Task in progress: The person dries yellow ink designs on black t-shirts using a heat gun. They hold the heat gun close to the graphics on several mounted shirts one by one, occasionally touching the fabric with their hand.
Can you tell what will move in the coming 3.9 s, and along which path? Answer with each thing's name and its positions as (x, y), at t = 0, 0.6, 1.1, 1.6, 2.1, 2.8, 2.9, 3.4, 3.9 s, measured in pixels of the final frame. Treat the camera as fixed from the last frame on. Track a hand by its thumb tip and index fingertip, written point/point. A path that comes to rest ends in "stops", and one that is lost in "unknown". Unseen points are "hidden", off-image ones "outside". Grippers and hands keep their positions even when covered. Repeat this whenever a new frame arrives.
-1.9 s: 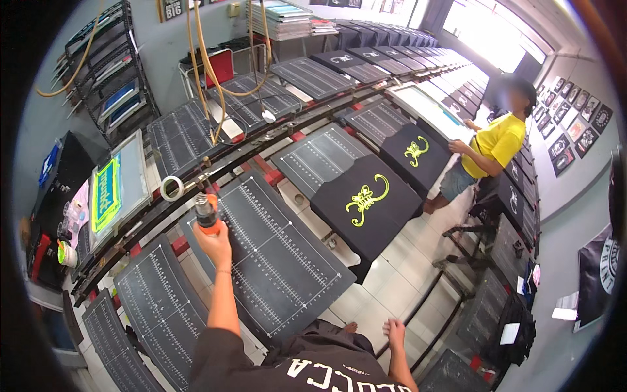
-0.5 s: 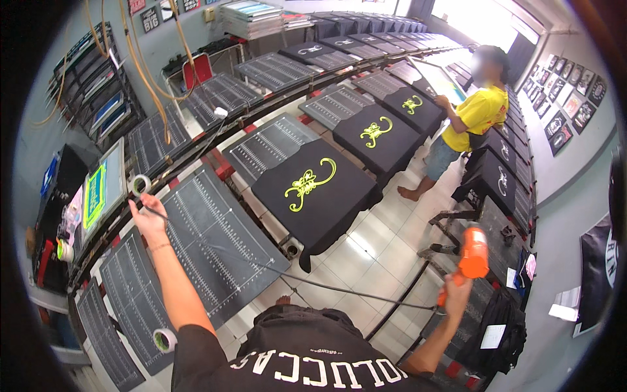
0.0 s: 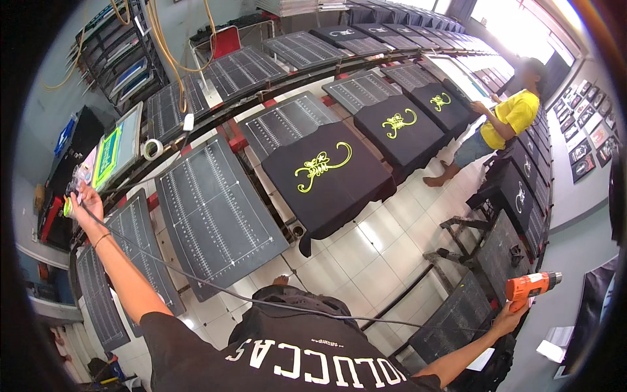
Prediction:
orange heat gun: (527, 287) (429, 208) (417, 200) (430, 196) (422, 200) (416, 191) (416, 192) (411, 191) (413, 179)
black power cord with white plug: (186, 275) (260, 260) (265, 228) hidden hidden hidden hidden hidden (251, 190)
left hand: (73, 191)/(82, 181) (204, 284)/(211, 291) (236, 319)/(224, 326) (324, 288)/(320, 288) unknown
right hand: (513, 300)/(528, 298) (419, 235)/(424, 225) (413, 223)/(410, 218) (427, 216)/(422, 211) (418, 214)/(415, 213) (413, 209)/(410, 211) (414, 208)/(411, 211) (413, 204)/(410, 208) (410, 188)/(408, 197)

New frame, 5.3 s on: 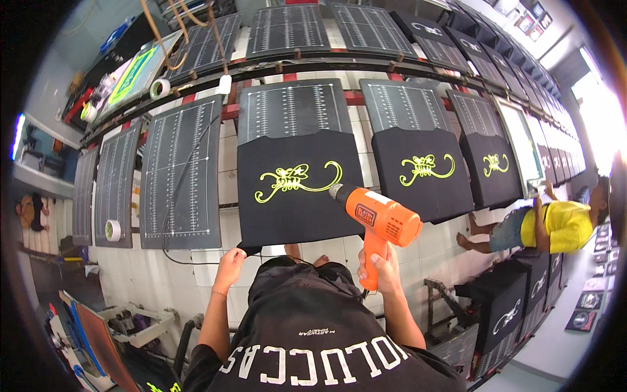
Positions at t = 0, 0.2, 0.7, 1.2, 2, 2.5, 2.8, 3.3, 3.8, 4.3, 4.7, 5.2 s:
orange heat gun: (380, 216) (361, 194) (292, 166) (266, 159) (274, 153) (286, 161) (281, 165) (276, 177) (259, 174) (288, 160) (280, 144) (285, 151)
left hand: (243, 253)/(243, 255) (236, 239)/(238, 241) (260, 216)/(245, 200) (256, 207)/(243, 192) (254, 201)/(241, 186) (254, 201)/(241, 186) (253, 205)/(243, 192) (249, 211)/(243, 202) (251, 211)/(243, 202) (252, 210)/(243, 201) (249, 210)/(239, 203) (249, 211)/(236, 202)
right hand: (370, 255)/(367, 240) (350, 244)/(352, 217) (297, 208)/(300, 189) (275, 192)/(277, 186) (281, 188)/(285, 182) (291, 195)/(295, 187) (287, 199)/(292, 192) (282, 212)/(287, 203) (266, 209)/(271, 203) (295, 195)/(299, 192) (288, 176)/(293, 174) (298, 182)/(302, 179)

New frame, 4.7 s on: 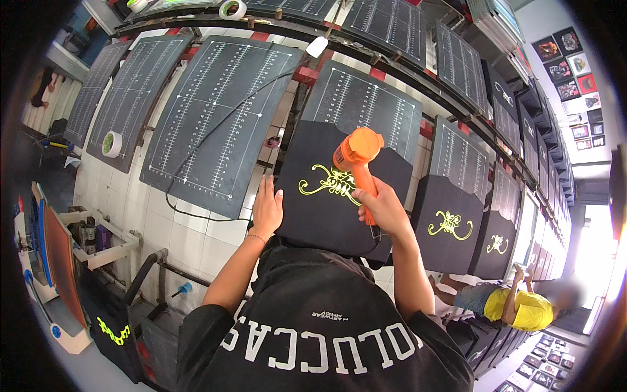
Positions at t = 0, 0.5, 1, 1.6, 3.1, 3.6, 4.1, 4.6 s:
orange heat gun: (359, 153) (362, 164) (353, 175) (366, 173) (374, 171) (370, 181) (386, 195) (412, 199)
left hand: (279, 191)/(270, 176) (279, 191)/(268, 176) (295, 192)/(280, 174) (307, 196)/(292, 176) unknown
right hand: (355, 192)/(356, 188) (363, 204)/(362, 197) (360, 215)/(357, 206) (367, 215)/(365, 203) (372, 209)/(371, 204) (368, 221)/(367, 215) (381, 233)/(381, 223) (405, 233)/(404, 226)

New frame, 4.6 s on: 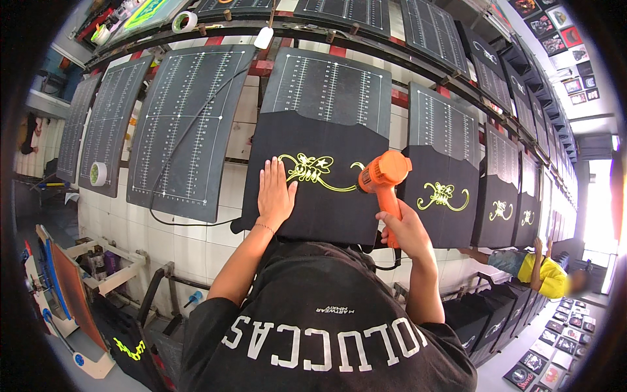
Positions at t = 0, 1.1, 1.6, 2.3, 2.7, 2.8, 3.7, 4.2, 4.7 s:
orange heat gun: (385, 174) (384, 150) (390, 169) (326, 167) (381, 179) (401, 183) (456, 198) (451, 197) (457, 202)
black power cord with white plug: (158, 179) (158, 179) (158, 179) (158, 179) (172, 159) (170, 170) (273, 238) (336, 212) (339, 212)
left hand: (293, 182)/(279, 161) (299, 178)/(287, 156) (307, 190)/(299, 165) (177, 146)/(161, 138) (169, 162)/(166, 165) (164, 173)/(162, 177) (270, 268)/(267, 266) (301, 206)/(280, 203) (301, 206)/(280, 203)
right hand: (381, 213)/(382, 205) (380, 187)/(379, 184) (383, 205)/(383, 201) (318, 210)/(325, 197) (366, 216)/(372, 204) (382, 217)/(389, 206) (456, 231)/(449, 221) (452, 229)/(445, 221) (457, 233)/(451, 224)

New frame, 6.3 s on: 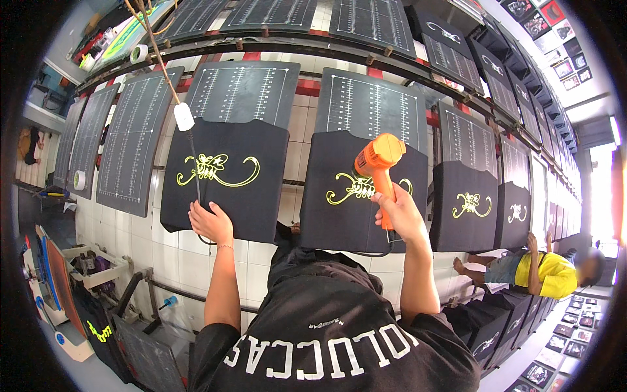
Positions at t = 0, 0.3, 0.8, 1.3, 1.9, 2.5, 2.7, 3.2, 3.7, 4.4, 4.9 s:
orange heat gun: (379, 158) (382, 164) (379, 180) (398, 175) (403, 166) (403, 164) (406, 169) (406, 176) (410, 191) (440, 185) (433, 169)
black power cord with white plug: (199, 196) (199, 196) (198, 196) (197, 196) (199, 195) (192, 184) (194, 191) (232, 203) stops
right hand: (377, 195)/(375, 189) (381, 200)/(380, 196) (379, 217)/(379, 209) (389, 213)/(390, 207) (396, 199)/(394, 198) (398, 198)/(395, 197) (399, 202)/(396, 201) (403, 212)/(401, 208) (412, 227)/(408, 220) (440, 217)/(435, 213) (434, 201)/(430, 197)

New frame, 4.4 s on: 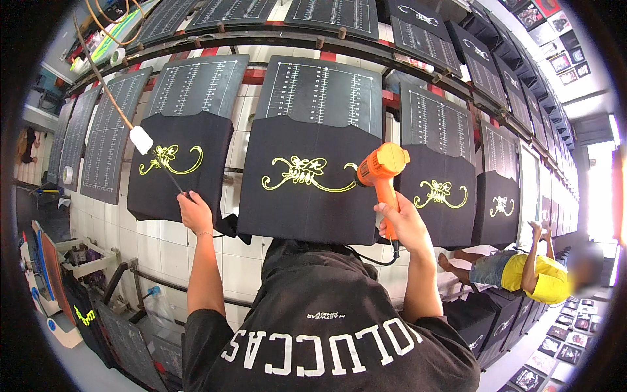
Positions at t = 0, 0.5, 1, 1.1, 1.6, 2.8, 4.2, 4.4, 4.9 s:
orange heat gun: (382, 167) (371, 149) (372, 149) (376, 149) (379, 170) (340, 146) (456, 190) (453, 194) (449, 188)
black power cord with white plug: (182, 191) (182, 192) (182, 192) (182, 192) (182, 191) (186, 192) (232, 207) (297, 206) (320, 206)
left hand: (191, 192)/(185, 195) (191, 193)/(186, 196) (191, 192)/(186, 196) (191, 192)/(186, 196) (191, 192)/(186, 195) (194, 193)/(190, 195) (252, 210)/(242, 210) (322, 214)/(312, 212) (330, 210)/(321, 211)
right hand: (380, 204)/(378, 199) (371, 185)/(370, 181) (371, 185)/(371, 180) (374, 186)/(374, 182) (376, 207)/(377, 203) (337, 186)/(339, 183) (452, 222)/(447, 210) (457, 226)/(449, 215) (454, 221)/(446, 212)

